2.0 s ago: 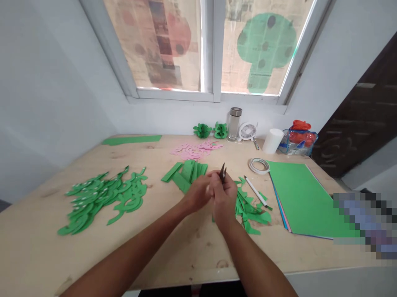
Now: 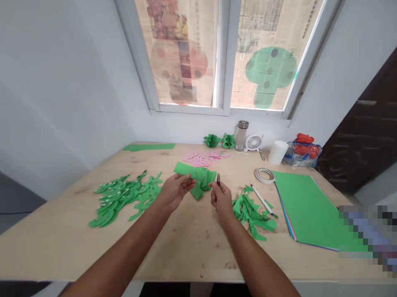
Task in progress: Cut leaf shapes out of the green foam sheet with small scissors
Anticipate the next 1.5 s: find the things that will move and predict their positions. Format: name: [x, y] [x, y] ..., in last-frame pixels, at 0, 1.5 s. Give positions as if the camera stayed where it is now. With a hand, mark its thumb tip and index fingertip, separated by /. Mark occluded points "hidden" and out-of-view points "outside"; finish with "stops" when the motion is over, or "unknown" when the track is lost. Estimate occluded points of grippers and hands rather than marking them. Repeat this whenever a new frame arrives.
small dark scissors: [218, 181] [210, 192]
folded green strip: [189, 172] [177, 161]
left hand: [192, 177]/[185, 179] [201, 178]/[199, 181]

